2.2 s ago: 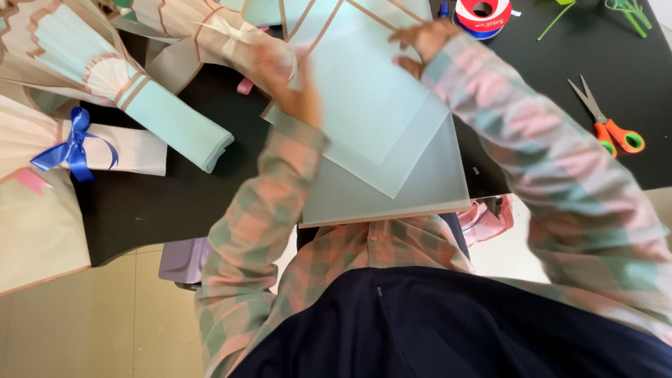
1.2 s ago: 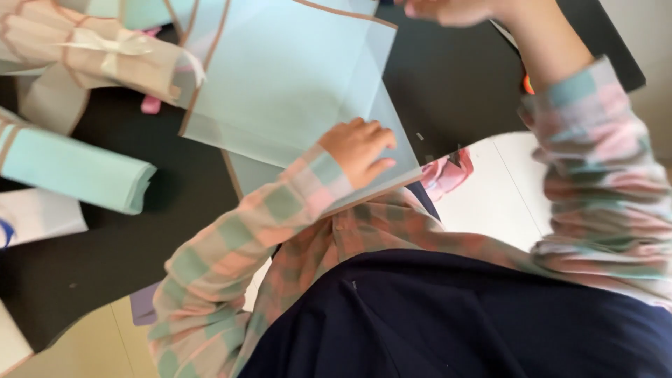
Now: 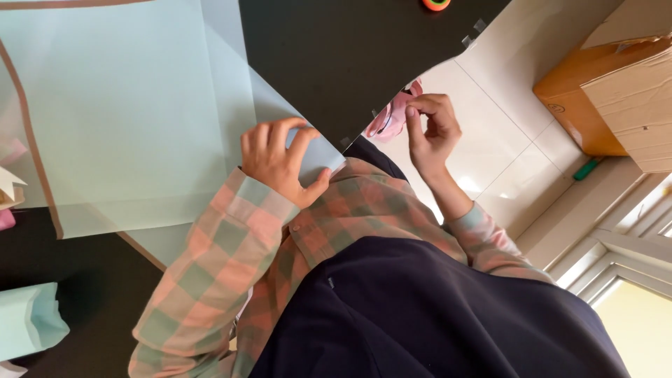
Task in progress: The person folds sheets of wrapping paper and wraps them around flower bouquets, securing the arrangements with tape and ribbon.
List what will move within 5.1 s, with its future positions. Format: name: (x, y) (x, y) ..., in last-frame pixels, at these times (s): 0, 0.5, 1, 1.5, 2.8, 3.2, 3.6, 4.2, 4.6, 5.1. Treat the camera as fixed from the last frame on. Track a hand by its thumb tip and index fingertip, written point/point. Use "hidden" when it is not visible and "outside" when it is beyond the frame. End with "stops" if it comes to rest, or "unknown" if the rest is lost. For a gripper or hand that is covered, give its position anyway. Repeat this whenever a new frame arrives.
orange-handled scissors: (435, 3) (435, 3) (435, 3) (435, 3) (435, 3) outside (329, 8) (242, 89) stops
beige bouquet with cream bow: (8, 189) (8, 189) (8, 189) (8, 189) (8, 189) (8, 189) (8, 189) outside outside outside
left hand: (325, 166)/(316, 135) (324, 168)/(316, 135) (324, 166)/(316, 134) (325, 166)/(316, 134) (326, 169)/(315, 138) (301, 158)/(280, 135) (177, 178)/(139, 150) outside outside outside
right hand: (407, 104)/(408, 103) (394, 99)/(399, 97) (393, 98)/(397, 98) (394, 113)/(396, 99) (422, 75)/(422, 54) outside (341, 20)/outside (169, 132)/(131, 81) outside outside

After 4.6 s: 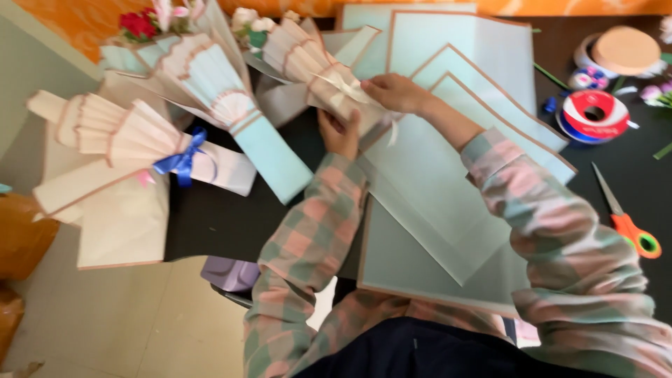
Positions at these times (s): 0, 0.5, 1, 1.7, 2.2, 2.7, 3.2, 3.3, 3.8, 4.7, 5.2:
beige bouquet with cream bow: (320, 76) (313, 35) (243, 29) (377, 104) stops
left hand: (359, 109)/(320, 105) (394, 132)/(337, 96) (338, 100)/(290, 84) (400, 146)/(392, 123) (375, 140)/(348, 110) (371, 139)/(364, 117) (358, 143)/(364, 125) (358, 144)/(363, 128) (390, 171)/(388, 145) (389, 184)/(388, 145) (388, 185)/(388, 145)
right hand: (361, 86)/(365, 93) (377, 88)/(370, 65) (317, 61)/(304, 49) (456, 100)/(447, 82) (525, 149)/(553, 127) (530, 157)/(559, 149) (547, 163)/(562, 154) (546, 162)/(564, 146) (488, 222)/(483, 185) (479, 229)/(471, 194) (472, 230)/(466, 195)

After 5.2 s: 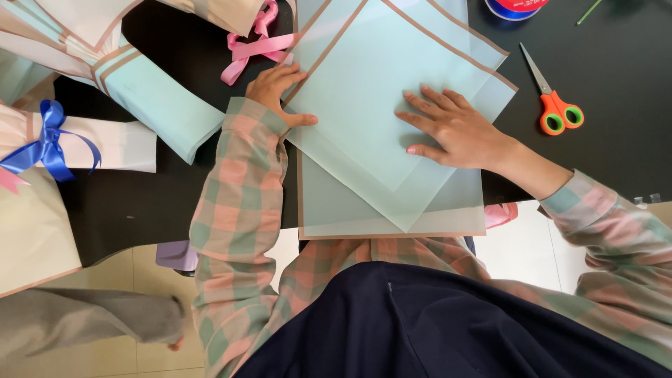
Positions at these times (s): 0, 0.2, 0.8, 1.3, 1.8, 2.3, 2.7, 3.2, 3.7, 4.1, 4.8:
left hand: (316, 122)/(306, 74) (315, 123)/(306, 73) (316, 123)/(304, 71) (274, 72)/(277, 55) (275, 74)/(276, 54) (304, 82)/(296, 66) (321, 103)/(312, 75) (323, 109)/(312, 75) (314, 120)/(302, 77) stops

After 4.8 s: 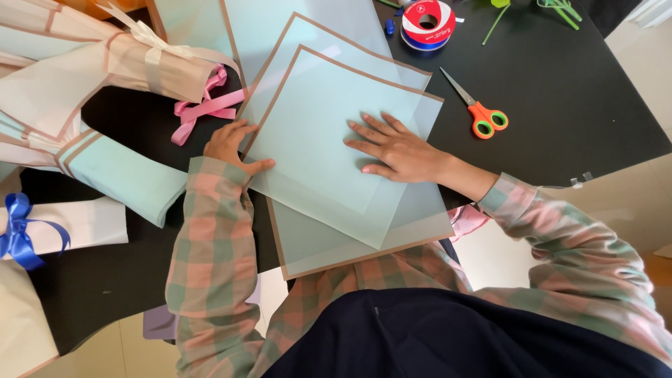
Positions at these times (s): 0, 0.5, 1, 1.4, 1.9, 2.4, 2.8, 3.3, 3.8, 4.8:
left hand: (273, 163)/(255, 128) (273, 161)/(254, 129) (273, 161)/(252, 127) (274, 162)/(253, 128) (302, 184)/(285, 143) (32, 207)/(53, 180) (334, 219)/(328, 179) (350, 217)/(345, 193) (341, 199)/(344, 199) (347, 202)/(338, 204)
right hand: (361, 172)/(346, 143) (361, 223)/(341, 189) (361, 225)/(340, 191) (362, 225)/(340, 190) (374, 249)/(347, 198) (372, 252)/(342, 195) (374, 238)/(348, 196) (380, 205)/(351, 187) (373, 194)/(355, 189) (366, 200)/(365, 193)

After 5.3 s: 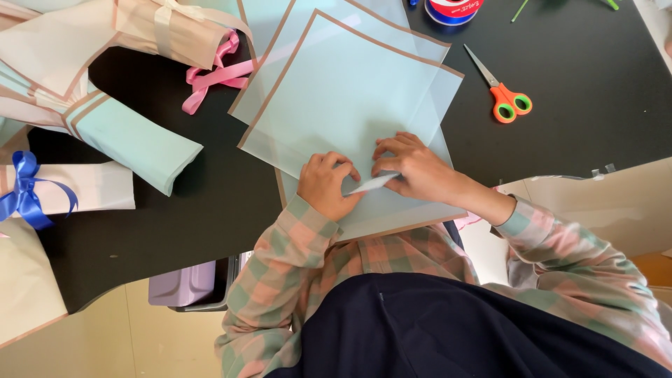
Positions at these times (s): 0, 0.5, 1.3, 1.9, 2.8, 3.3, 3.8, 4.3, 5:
left hand: (360, 189)/(353, 183) (360, 183)/(352, 181) (362, 182)/(354, 182) (363, 183)/(353, 182) (364, 180)/(353, 185) (360, 177)/(350, 177) (362, 179)/(357, 167) stops
right hand: (378, 181)/(377, 175) (379, 181)/(375, 174) (374, 182)/(376, 173) (375, 166)/(378, 171) (378, 170)/(380, 176) (379, 174)/(377, 154) (377, 183)/(368, 164) (377, 183)/(371, 166) (376, 172)/(376, 171)

